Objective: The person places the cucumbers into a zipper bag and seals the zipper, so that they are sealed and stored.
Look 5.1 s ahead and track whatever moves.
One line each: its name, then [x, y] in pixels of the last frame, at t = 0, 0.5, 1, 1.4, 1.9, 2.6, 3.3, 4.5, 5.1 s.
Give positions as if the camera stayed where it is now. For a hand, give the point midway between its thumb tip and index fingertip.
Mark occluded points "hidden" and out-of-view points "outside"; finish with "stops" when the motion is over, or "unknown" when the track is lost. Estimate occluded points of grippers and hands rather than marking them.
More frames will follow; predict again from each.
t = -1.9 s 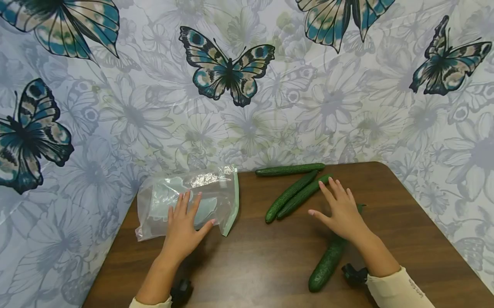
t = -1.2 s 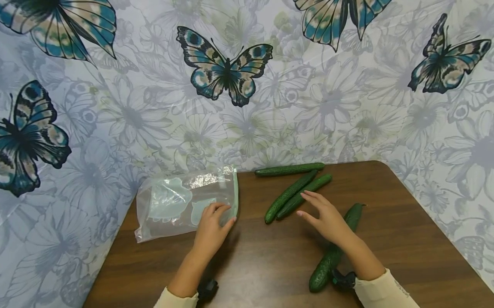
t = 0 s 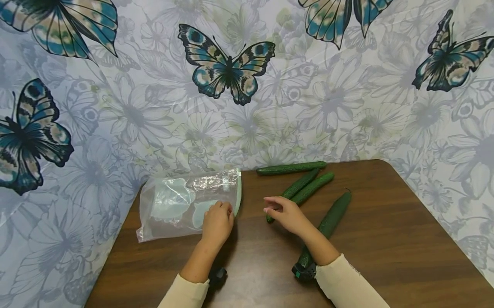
clear zipper bag: [191, 204] [207, 205] [211, 206] [209, 205] [209, 204] [201, 204] [201, 204] stops
thick dark green cucumber: [328, 228] [327, 228] [327, 228] [327, 228] [327, 228] [327, 228] [327, 228] [323, 237] [316, 230]
left hand: [226, 213] [233, 206] [233, 208] [241, 217] [223, 199] [214, 195] stops
right hand: [258, 203] [247, 206] [248, 207] [247, 214] [249, 210] [255, 197] [283, 193] [324, 211] [328, 215]

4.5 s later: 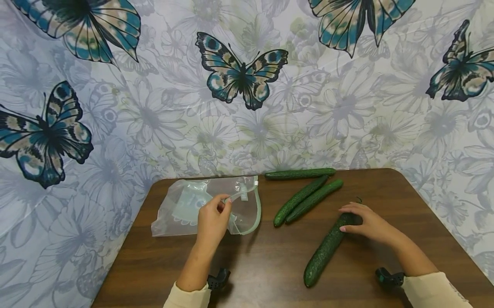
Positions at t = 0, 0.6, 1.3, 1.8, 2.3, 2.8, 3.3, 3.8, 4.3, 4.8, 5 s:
clear zipper bag: [207, 205] [207, 205] [207, 206] [208, 206] [207, 206] [211, 208] [215, 210] [218, 210] [220, 213] stops
thick dark green cucumber: [332, 243] [325, 237] [323, 238] [318, 234] [308, 222] [298, 219] [285, 215] [271, 213] [259, 212] stops
left hand: [224, 198] [225, 199] [225, 199] [226, 199] [225, 199] [231, 201] [237, 203] [241, 204] [247, 207] stops
right hand: [333, 218] [337, 222] [340, 231] [337, 228] [329, 222] [318, 220] [306, 218] [294, 215] [279, 214] stops

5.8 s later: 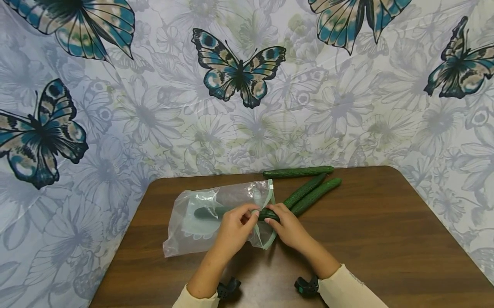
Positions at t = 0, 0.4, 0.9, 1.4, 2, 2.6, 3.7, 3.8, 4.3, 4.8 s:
thick dark green cucumber: [235, 213] [227, 210] [222, 216] [224, 220] stops
straight green cucumber: [313, 198] [313, 198] [313, 198] [313, 198] [313, 198] [313, 198] [311, 199] [311, 200] [313, 205] [317, 211]
left hand: [254, 211] [257, 212] [248, 207] [246, 206] stops
right hand: [258, 213] [251, 212] [248, 218] [250, 217] [269, 205] [287, 198] [311, 190] [313, 190] [321, 195] [325, 200]

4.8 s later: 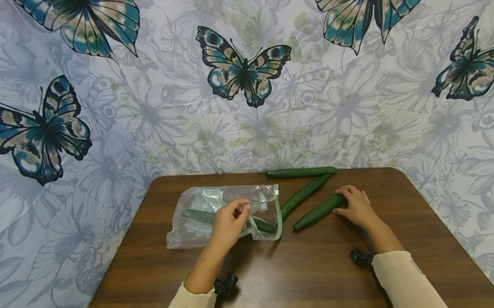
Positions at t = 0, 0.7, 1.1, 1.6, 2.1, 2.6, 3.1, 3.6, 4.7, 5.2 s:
straight green cucumber: [320, 212] [324, 217] [328, 224] [332, 224] [321, 228] [308, 227] [294, 225] [283, 223] [258, 215] [261, 216]
right hand: [328, 202] [337, 215] [341, 225] [345, 227] [336, 232] [322, 231] [310, 228] [299, 224] [270, 216] [276, 217]

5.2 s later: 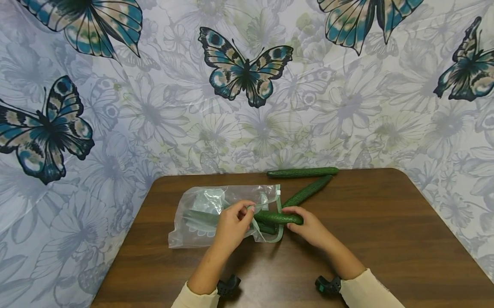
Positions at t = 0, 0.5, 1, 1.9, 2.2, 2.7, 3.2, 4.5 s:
straight green cucumber: [262, 216] [262, 216] [255, 214] [233, 207] stops
right hand: [278, 217] [282, 217] [273, 216] [261, 212] [260, 214] [260, 218] [263, 210] [302, 185]

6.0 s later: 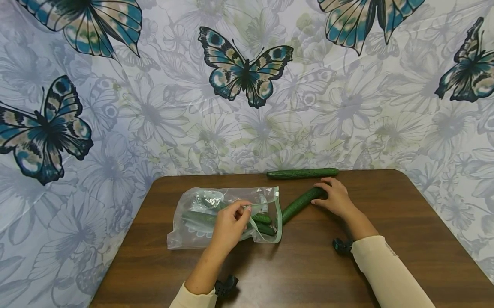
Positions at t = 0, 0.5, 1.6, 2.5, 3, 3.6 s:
curved green cucumber: [302, 202] [303, 208] [323, 220] [323, 220] [309, 222] [294, 220]
right hand: [307, 193] [312, 201] [338, 223] [338, 226] [325, 227] [310, 226]

